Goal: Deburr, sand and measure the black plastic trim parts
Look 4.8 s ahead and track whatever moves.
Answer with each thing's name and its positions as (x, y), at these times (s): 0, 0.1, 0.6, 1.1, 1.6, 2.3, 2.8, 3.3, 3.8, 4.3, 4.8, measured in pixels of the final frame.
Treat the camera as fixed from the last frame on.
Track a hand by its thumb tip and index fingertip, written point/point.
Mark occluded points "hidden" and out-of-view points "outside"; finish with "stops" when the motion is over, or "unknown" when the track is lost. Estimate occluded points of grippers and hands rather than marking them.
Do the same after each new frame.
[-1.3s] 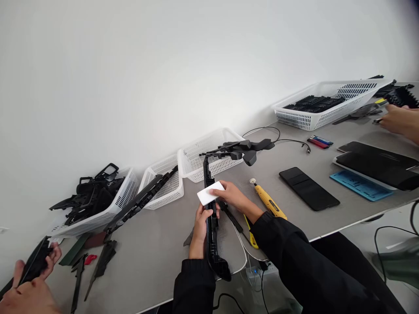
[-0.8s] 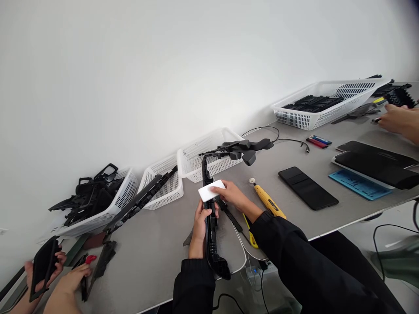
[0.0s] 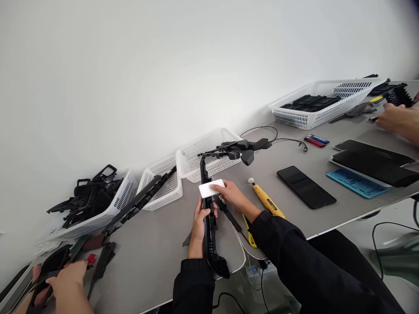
long black plastic trim part: (209, 217) (210, 217) (210, 215) (212, 214) (209, 206) (203, 205) (203, 201) (206, 198) stops
left hand: (210, 208)/(208, 193) (210, 208)/(208, 193) (211, 208)/(208, 194) (210, 209)/(212, 198) (206, 209)/(207, 196) (203, 210)/(200, 194) (209, 210)/(200, 191) (212, 209)/(208, 196) stops
right hand: (211, 185)/(216, 189) (210, 185)/(216, 189) (210, 184)/(216, 189) (210, 184)/(216, 189) (208, 188)/(213, 190) (210, 186)/(215, 189) (210, 185)/(215, 189) (206, 192)/(212, 195) (207, 192)/(212, 195) stops

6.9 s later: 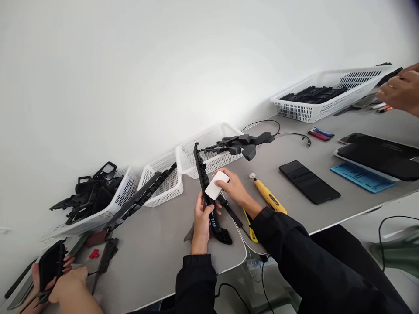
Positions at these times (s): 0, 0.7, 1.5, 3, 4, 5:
long black plastic trim part: (207, 195) (208, 194) (208, 187) (216, 182) (220, 181) hidden
white and teal sanding block: (217, 185) (217, 183) (210, 183) (213, 196) (215, 205) (211, 200)
left hand: (213, 204)/(206, 189) (212, 201)/(203, 187) (214, 206)/(207, 192) (215, 201)/(216, 200) (214, 205)/(215, 213) (209, 201)/(212, 211)
right hand: (216, 183)/(214, 177) (216, 180)/(215, 174) (210, 184)/(216, 170) (211, 177)/(218, 186) (219, 169)/(218, 181) unknown

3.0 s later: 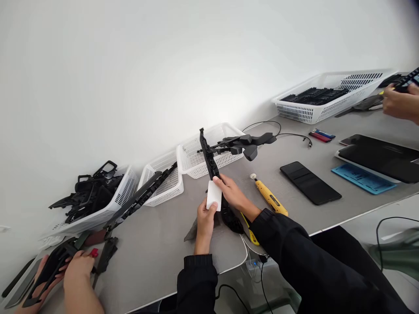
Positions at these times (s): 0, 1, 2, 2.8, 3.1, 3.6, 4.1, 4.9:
white and teal sanding block: (214, 195) (216, 204) (212, 200) (216, 206) (213, 200) (217, 206) (220, 209) (220, 211)
left hand: (216, 201)/(217, 200) (215, 205)/(215, 213) (210, 201)/(213, 211) (214, 206)/(216, 214) (211, 201)/(215, 212) (215, 206)/(217, 214) (219, 210)/(220, 219) (220, 212)/(220, 220)
right hand: (213, 177)/(219, 186) (221, 169)/(219, 181) unknown

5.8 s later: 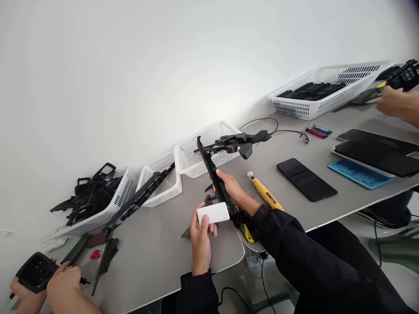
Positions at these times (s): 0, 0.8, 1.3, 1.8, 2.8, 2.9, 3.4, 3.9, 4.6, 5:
white and teal sanding block: (213, 214) (212, 216) (207, 219) (208, 216) (213, 218) (213, 217) (211, 215) (226, 226) (229, 225) (221, 218)
left hand: (206, 214)/(204, 205) (206, 215)/(201, 212) (201, 219)/(198, 216) (204, 218)/(201, 214) (204, 217)/(202, 215) (204, 216)/(202, 213) (206, 218)/(206, 215) (220, 223)/(218, 221) (222, 223)/(220, 219) (216, 217)/(214, 214)
right hand: (214, 169)/(211, 180) (213, 173)/(217, 180) (213, 176)/(217, 181) stops

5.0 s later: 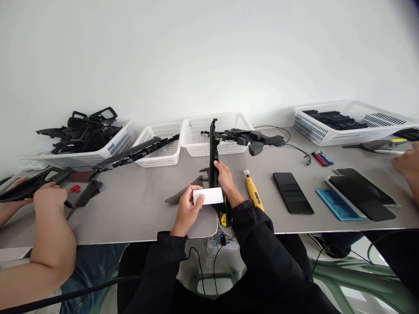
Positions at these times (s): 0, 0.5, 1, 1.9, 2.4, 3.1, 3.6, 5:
long black plastic trim part: (213, 165) (214, 164) (214, 164) (213, 164) (213, 164) (213, 166) (212, 166) (198, 175)
white and teal sanding block: (208, 196) (205, 195) (203, 191) (213, 206) (211, 209) (202, 196) (195, 187) (186, 184)
left hand: (203, 194)/(202, 191) (202, 194)/(200, 191) (200, 191)/(197, 189) (208, 202)/(207, 199) (207, 202)/(207, 200) unknown
right hand: (214, 161)/(215, 167) (215, 161)/(215, 166) (215, 161)/(215, 166) (213, 160)/(214, 168) (213, 161)/(214, 168) (212, 161)/(212, 167) (210, 162)/(212, 169) (198, 169)/(198, 180)

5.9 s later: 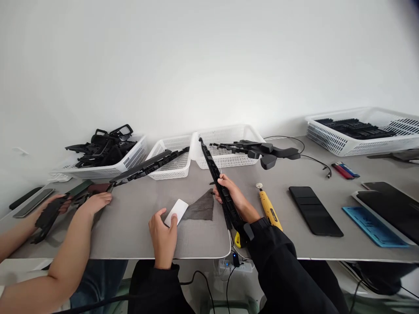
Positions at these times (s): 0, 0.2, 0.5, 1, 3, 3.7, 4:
long black plastic trim part: (219, 182) (219, 186) (217, 194) (237, 203) (233, 202) (223, 208) (223, 208)
white and teal sanding block: (175, 214) (178, 213) (178, 212) (178, 212) (171, 212) (216, 235) (210, 226)
left hand: (173, 214)/(168, 210) (181, 213)/(177, 207) (181, 214)/(179, 208) (179, 215)/(178, 207) (169, 219)/(173, 211) (210, 227)/(217, 229) (202, 222)/(209, 224)
right hand: (218, 179)/(221, 182) (217, 183)/(220, 179) (213, 190)/(210, 177) (237, 192)/(222, 188) (233, 199)/(226, 189) (224, 202)/(219, 192) (224, 203)/(219, 192)

